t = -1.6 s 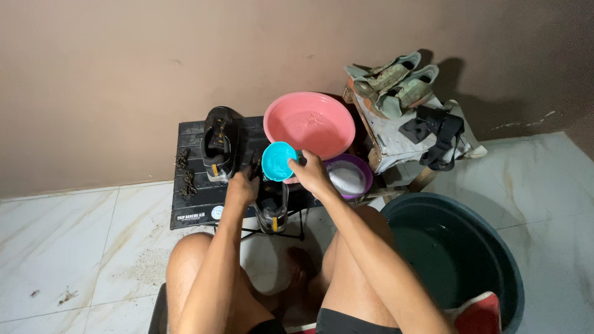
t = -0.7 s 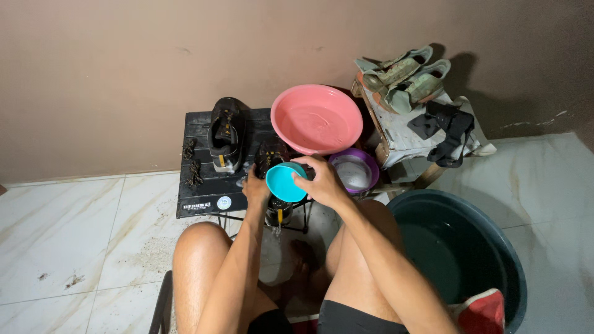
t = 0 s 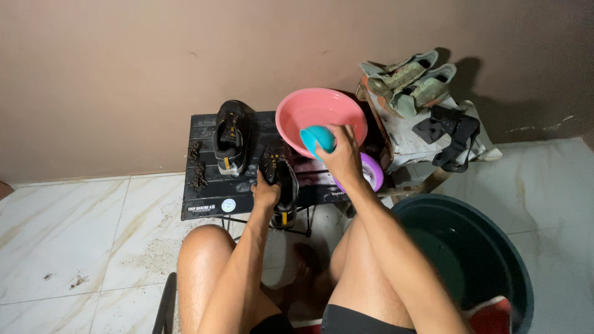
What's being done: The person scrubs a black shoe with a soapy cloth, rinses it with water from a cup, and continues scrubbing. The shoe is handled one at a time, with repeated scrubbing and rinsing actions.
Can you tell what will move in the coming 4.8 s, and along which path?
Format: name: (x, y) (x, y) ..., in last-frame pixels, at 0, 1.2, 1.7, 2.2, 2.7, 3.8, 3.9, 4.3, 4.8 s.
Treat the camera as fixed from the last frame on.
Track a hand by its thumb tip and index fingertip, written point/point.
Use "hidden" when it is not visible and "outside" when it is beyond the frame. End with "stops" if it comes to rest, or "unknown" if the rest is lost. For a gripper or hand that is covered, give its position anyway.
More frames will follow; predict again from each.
small turquoise plastic cup: (317, 141) (294, 150) (328, 125) (303, 137) (290, 147) (320, 132) stops
black shoe with yellow accents: (280, 184) (284, 184) (279, 179) (278, 175) (278, 180) (276, 182) (274, 180) (275, 178) (257, 185)
left hand: (278, 183)/(258, 172) (285, 184)/(278, 164) (303, 195)/(284, 184) (298, 189)/(290, 184) (299, 191)/(286, 182) (294, 209)/(286, 199) (290, 210)/(281, 200) (292, 203)/(283, 195) (246, 180)/(248, 174)
right hand: (318, 144)/(326, 125) (294, 152)/(301, 141) (325, 132)/(340, 122) (313, 136)/(317, 141) (294, 154)/(308, 139) (352, 152)/(357, 156) (357, 164)/(361, 167) (342, 183)/(351, 174) (339, 182)/(348, 170)

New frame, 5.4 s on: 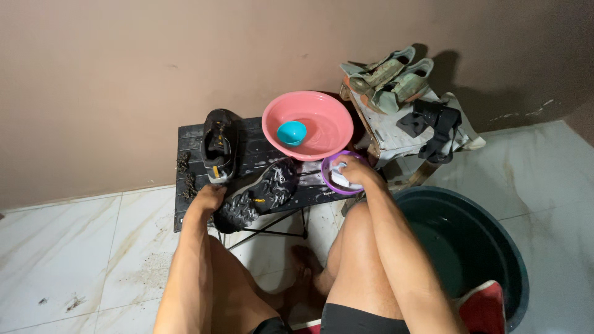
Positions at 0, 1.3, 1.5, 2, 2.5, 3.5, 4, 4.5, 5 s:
black shoe with yellow accents: (257, 194) (285, 168) (274, 163) (273, 161) (267, 162) (265, 160) (271, 161) (273, 161) (273, 174)
white and gray scrub brush: (342, 174) (335, 173) (334, 166) (330, 153) (283, 175) (265, 189) (263, 202) (268, 197) (287, 153)
left hand: (229, 187)/(228, 188) (291, 202)/(259, 143) (289, 188)/(245, 138) (281, 186)/(239, 128) (255, 155)/(252, 128) (249, 145)/(252, 123) (260, 150)/(263, 128) stops
right hand: (338, 170)/(330, 167) (323, 166)/(332, 164) (320, 155)/(330, 153) (322, 146)/(332, 146) (270, 185)/(291, 176) (262, 199)/(269, 201) (259, 211)/(266, 210) (261, 208)/(268, 208) (273, 159)/(294, 156)

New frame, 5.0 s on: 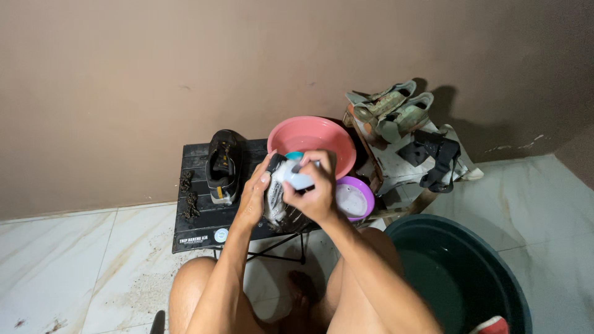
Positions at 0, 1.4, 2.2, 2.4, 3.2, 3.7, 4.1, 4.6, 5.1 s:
black shoe with yellow accents: (280, 197) (290, 199) (280, 208) (282, 206) (281, 207) (285, 211) (278, 208) (276, 206) (272, 205)
white and gray scrub brush: (296, 176) (314, 168) (291, 179) (299, 181) (297, 186) (306, 187) (299, 196) (298, 196) (292, 188)
left hand: (267, 173)/(274, 151) (277, 183)/(280, 153) (271, 168)/(273, 164) (267, 168)/(270, 163) (260, 170)/(268, 167) (266, 179)/(274, 174) (259, 171)/(268, 167) (254, 167)/(264, 167) (257, 173)/(269, 162)
right hand: (282, 182)/(303, 180) (306, 163)/(311, 162) (287, 174)/(297, 176) (296, 174)/(299, 171) (290, 177)/(296, 177) (300, 176)/(300, 176) (296, 189)/(301, 190) (295, 186)/(300, 192) (285, 186)/(297, 188)

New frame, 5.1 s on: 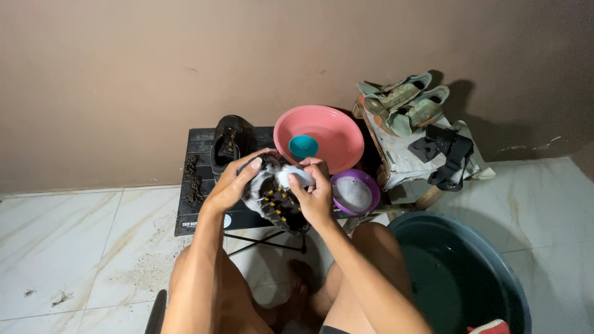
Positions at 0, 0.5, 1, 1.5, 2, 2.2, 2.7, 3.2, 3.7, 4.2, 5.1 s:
black shoe with yellow accents: (276, 194) (266, 186) (266, 181) (265, 177) (265, 180) (276, 202) (277, 205) (275, 203) (277, 203) (265, 188) (269, 193)
white and gray scrub brush: (296, 177) (260, 201) (263, 205) (262, 210) (261, 206) (267, 178) (269, 179) (269, 181) (276, 178) (267, 174) (309, 182)
left hand: (262, 160)/(274, 150) (237, 163)/(252, 152) (243, 156)/(256, 149) (240, 153)/(255, 149) (248, 152)/(261, 153) (254, 148)/(264, 149) (254, 153)/(266, 155) (256, 151)/(268, 154) (253, 150)/(262, 153) (237, 144)/(251, 145) (238, 170)/(227, 164)
right hand: (290, 175)/(301, 177) (249, 216)/(263, 206) (257, 217)/(269, 210) (256, 220)/(262, 213) (255, 216)/(264, 208) (259, 186)/(273, 180) (261, 186)/(276, 182) (264, 191)/(274, 187) (271, 184)/(278, 180) (260, 182)/(271, 178) (300, 182)/(311, 185)

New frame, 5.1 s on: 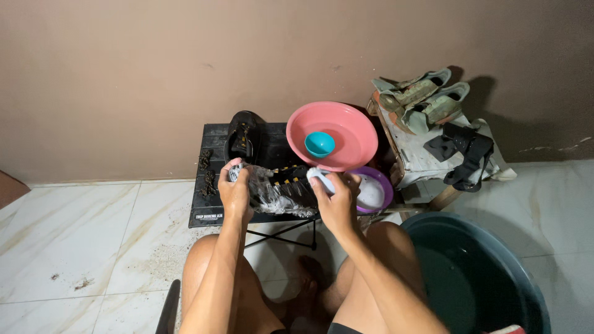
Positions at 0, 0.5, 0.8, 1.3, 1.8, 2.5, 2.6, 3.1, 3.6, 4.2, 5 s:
black shoe with yellow accents: (281, 190) (280, 190) (281, 191) (283, 191) (285, 190) (291, 184) (295, 183) (292, 187) (276, 187) stops
white and gray scrub brush: (321, 181) (289, 196) (303, 192) (305, 187) (313, 185) (287, 189) (282, 193) (283, 196) (277, 205) (277, 196) (323, 180)
left hand: (251, 167)/(240, 160) (253, 174)/(243, 165) (255, 174)/(244, 166) (257, 174)/(247, 165) (256, 172)/(247, 164) (271, 167)/(257, 159) (267, 169)/(257, 163) (256, 170)/(250, 170) (234, 167)/(239, 171) (228, 167)/(232, 174) (226, 165)/(231, 174)
right hand: (312, 180)/(323, 184) (280, 192)/(290, 199) (301, 182)/(307, 191) (303, 172)/(310, 181) (311, 168)/(320, 171) (277, 188)/(284, 192) (272, 193)/(278, 197) (274, 195)/(279, 198) (269, 210)/(275, 211) (272, 197)/(276, 199) (322, 175)/(324, 179)

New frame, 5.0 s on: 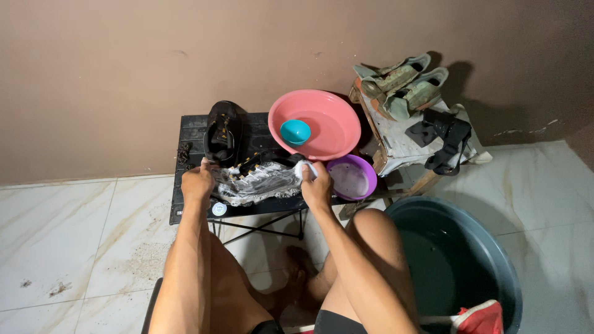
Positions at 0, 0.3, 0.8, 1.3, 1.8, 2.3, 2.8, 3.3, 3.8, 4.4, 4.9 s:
black shoe with yellow accents: (260, 181) (259, 180) (260, 179) (261, 184) (265, 185) (263, 184) (269, 183) (272, 183) (273, 182) (261, 189) (249, 189)
white and gray scrub brush: (306, 171) (259, 183) (292, 174) (290, 173) (290, 175) (281, 183) (262, 191) (262, 194) (264, 193) (343, 167) (336, 174)
left hand: (206, 159)/(211, 168) (210, 157)/(214, 167) (212, 153)/(217, 163) (216, 154)/(225, 161) (223, 156)/(231, 163) (225, 154)/(231, 162) (222, 155)/(229, 162) (227, 156)/(233, 164) (226, 156)/(233, 163) (222, 166)/(221, 168) (290, 190)/(289, 179)
right hand: (306, 166)/(307, 169) (251, 182)/(255, 184) (290, 171)/(290, 176) (286, 167)/(288, 171) (285, 168)/(290, 171) (278, 177)/(282, 180) (256, 184)/(259, 188) (255, 189)/(258, 192) (256, 188)/(259, 191) (338, 154)/(347, 161) (329, 161)/(334, 168)

